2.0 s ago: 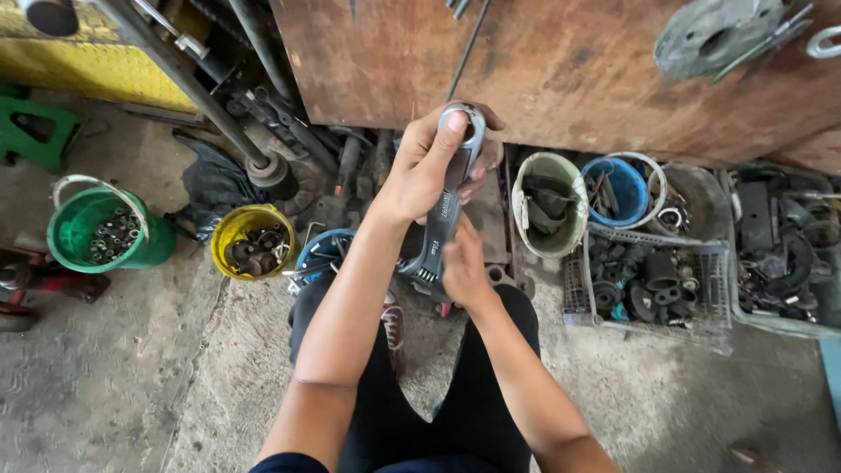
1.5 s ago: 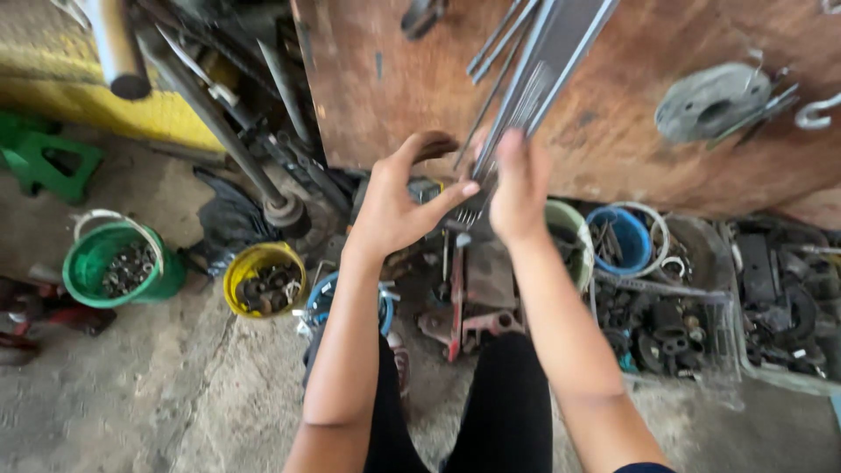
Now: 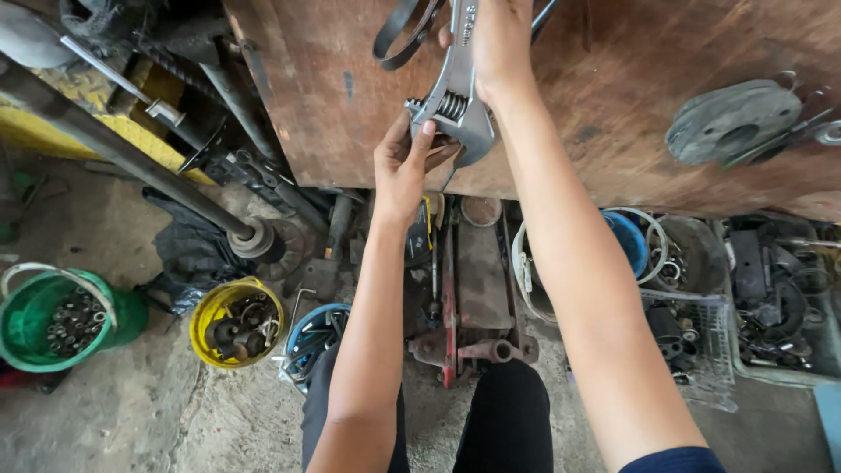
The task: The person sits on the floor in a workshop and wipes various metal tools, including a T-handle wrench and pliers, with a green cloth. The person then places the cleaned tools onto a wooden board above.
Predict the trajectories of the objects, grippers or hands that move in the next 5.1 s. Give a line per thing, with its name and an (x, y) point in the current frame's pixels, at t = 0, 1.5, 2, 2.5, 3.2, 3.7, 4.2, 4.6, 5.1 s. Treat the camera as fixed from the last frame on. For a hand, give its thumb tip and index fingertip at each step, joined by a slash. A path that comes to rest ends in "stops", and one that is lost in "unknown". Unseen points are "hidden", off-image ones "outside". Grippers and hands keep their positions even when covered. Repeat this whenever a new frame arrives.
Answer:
large adjustable wrench: (457, 76) (437, 83) stops
large T-handle wrench: hidden (483, 86) (522, 41) (557, 98) (603, 173) (571, 223) (562, 244) (557, 276) (531, 239)
green cloth: hidden hidden outside (615, 82) (619, 212) (642, 233) (574, 258) (597, 220) (613, 231)
left hand: (428, 125)/(436, 114) (384, 124)/(395, 106) (392, 123)/(407, 105) (386, 124)/(406, 109) (552, 248)/(539, 262) (547, 306)/(541, 337) (538, 322)/(535, 353) (544, 333)/(545, 373) (527, 304)/(531, 347)

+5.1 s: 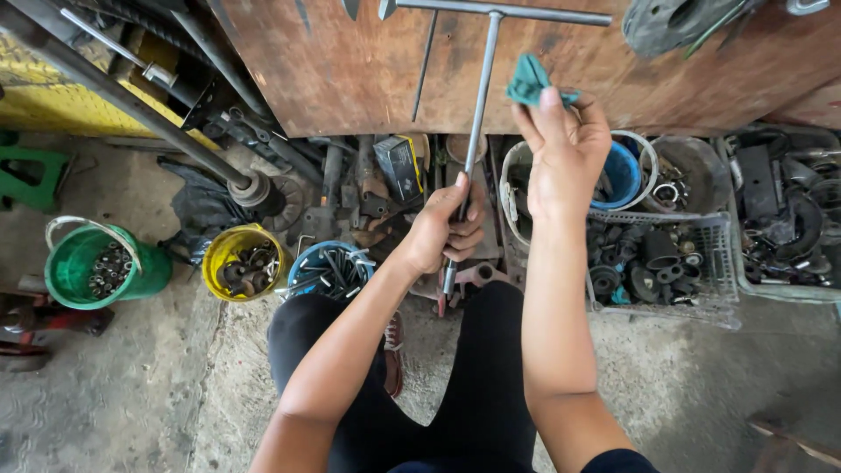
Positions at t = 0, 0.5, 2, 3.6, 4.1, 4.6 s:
large T-handle wrench: (477, 125) (511, 129) (479, 133) (466, 204) (412, 126) (393, 163)
green cloth: (532, 83) (541, 46) (523, 109) (469, 145) (428, 262) (448, 285)
left hand: (461, 173)/(469, 216) (480, 187)/(481, 230) (487, 212)/(492, 214) (513, 69)/(500, 66) unknown
right hand: (551, 96)/(551, 94) (567, 63)/(557, 57) (561, 117)/(551, 117) (476, 118)/(459, 138) (441, 237)/(419, 257) (453, 268)/(450, 293)

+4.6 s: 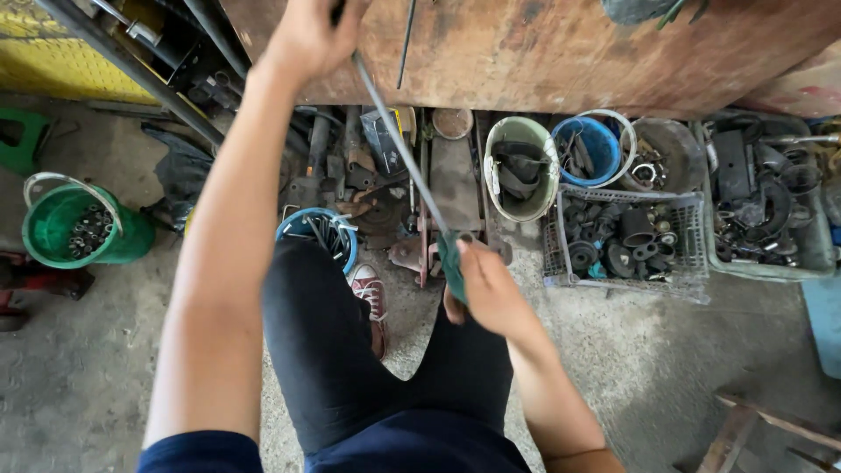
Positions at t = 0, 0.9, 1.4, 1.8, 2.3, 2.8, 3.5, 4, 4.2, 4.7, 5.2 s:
large T-handle wrench: (399, 145) (512, 224) (493, 258) (431, 187) (421, 157) (396, 157) (405, 152) (394, 156) (387, 158) (371, 142) (367, 135)
green cloth: (452, 265) (622, 188) (530, 201) (444, 215) (444, 176) (488, 213) (515, 119) (496, 135) (485, 165) (432, 207) (448, 204)
left hand: (361, 1)/outside (429, 210)/(441, 232) (477, 285)/(476, 298) (468, 273)/(481, 293) (400, 42)/(425, 78) (305, 47)/(340, 71) (286, 92)/(319, 100) (264, 87)/(300, 98) (261, 84)/(295, 96) (236, 92)/(272, 96) (248, 91)/(276, 94)
right hand: (458, 248)/(454, 274) (646, 195)/(614, 167) (539, 207)/(536, 182) (441, 226)/(434, 205) (450, 185)/(438, 181) (515, 202)/(490, 195) (510, 127)/(493, 114) (481, 160)/(492, 129) (467, 187)/(469, 168) (436, 220)/(439, 198) (465, 194)/(462, 213)

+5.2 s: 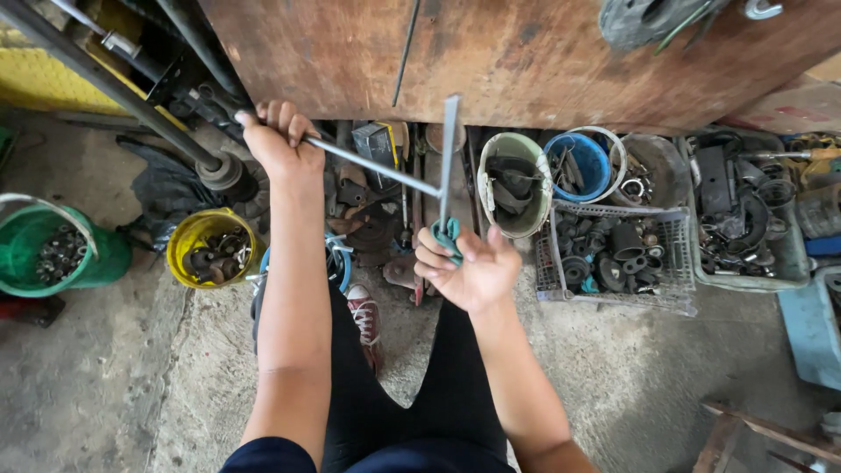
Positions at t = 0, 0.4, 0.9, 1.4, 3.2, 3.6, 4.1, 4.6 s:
large T-handle wrench: (361, 162) (370, 160) (374, 164) (430, 154) (393, 24) outside outside outside
small dark T-handle wrench: hidden hidden hidden hidden hidden (579, 190) (582, 299) (595, 300)
green cloth: (448, 238) (440, 214) (492, 215) (454, 149) hidden (568, 203) (598, 300) (609, 304)
left hand: (231, 111)/(262, 116) (250, 118)/(280, 123) (233, 125)/(266, 122) (326, 106)/(340, 108) (387, 84)/(406, 111) outside outside outside
right hand: (466, 227)/(462, 247) (418, 245)/(432, 258) (507, 218)/(488, 208) (475, 160)/(469, 156) unknown

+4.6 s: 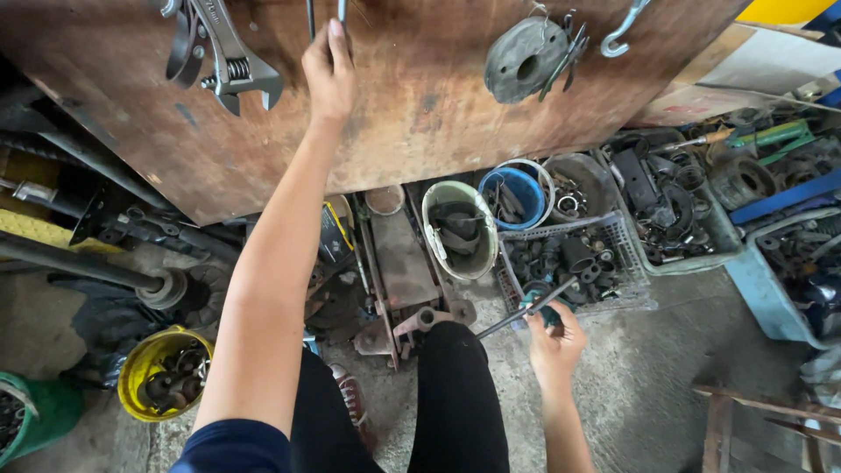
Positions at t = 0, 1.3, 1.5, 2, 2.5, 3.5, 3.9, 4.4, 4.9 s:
large T-handle wrench: (342, 11) (278, 92) stops
small dark T-handle wrench: (528, 309) (496, 293) (456, 252) (383, 205) (384, 217) (375, 208) (375, 203) (394, 233) (436, 231)
green cloth: (541, 309) (505, 298) (472, 234) (368, 191) (371, 197) (357, 212) (357, 204) (383, 181) (350, 250)
left hand: (336, 23)/(342, 53) (425, 223)/(429, 215) (447, 283)/(446, 282) (382, 247)/(394, 262) (381, 250)/(398, 272) (374, 246)/(391, 267) (376, 248)/(392, 267) (378, 247)/(401, 261) (331, 223)/(333, 229)
right hand: (529, 311)/(539, 300) (497, 302)/(509, 291) (463, 237)/(473, 226) (393, 195)/(416, 156) (389, 184)/(376, 163) (375, 195)/(377, 180) (366, 184)/(360, 175) (384, 169)/(374, 171) (348, 253)/(349, 233)

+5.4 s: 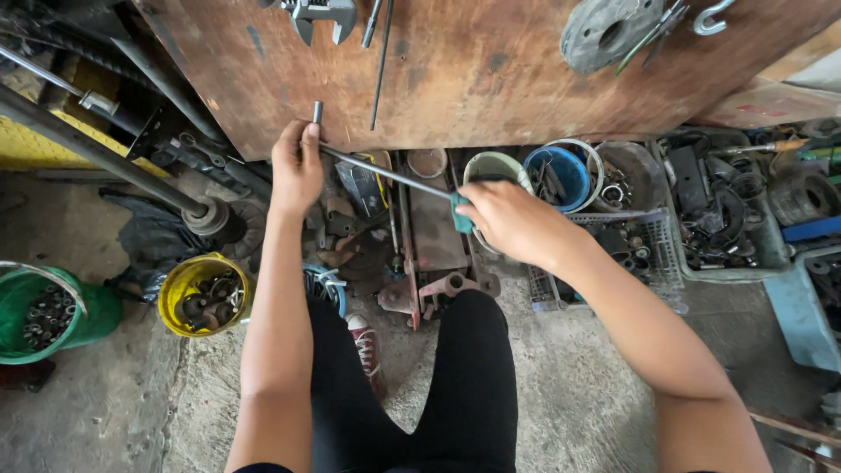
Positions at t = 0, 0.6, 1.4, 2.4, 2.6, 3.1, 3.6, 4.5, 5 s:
small dark T-handle wrench: (414, 184) (463, 163) (478, 134) (497, 191) (517, 178) (529, 154) (454, 210) (516, 152) (509, 156)
green cloth: (461, 212) (515, 168) (590, 88) (548, 61) (568, 76) (522, 168) (446, 201) (603, 77) (570, 48)
left hand: (316, 126)/(323, 135) (390, 160)/(385, 143) (475, 222)/(471, 235) (490, 246)/(475, 267) (494, 261)/(475, 282) (477, 239)/(487, 249) (426, 230)/(443, 251) (473, 224)/(465, 238) (467, 217)/(459, 227)
right hand: (457, 210)/(461, 199) (515, 159)/(526, 140) (626, 58)/(616, 46) (543, 70)/(522, 69) (544, 113)/(521, 121) (509, 180)/(493, 187) (468, 218)/(463, 220) (600, 68)/(586, 58) (577, 62)/(565, 82)

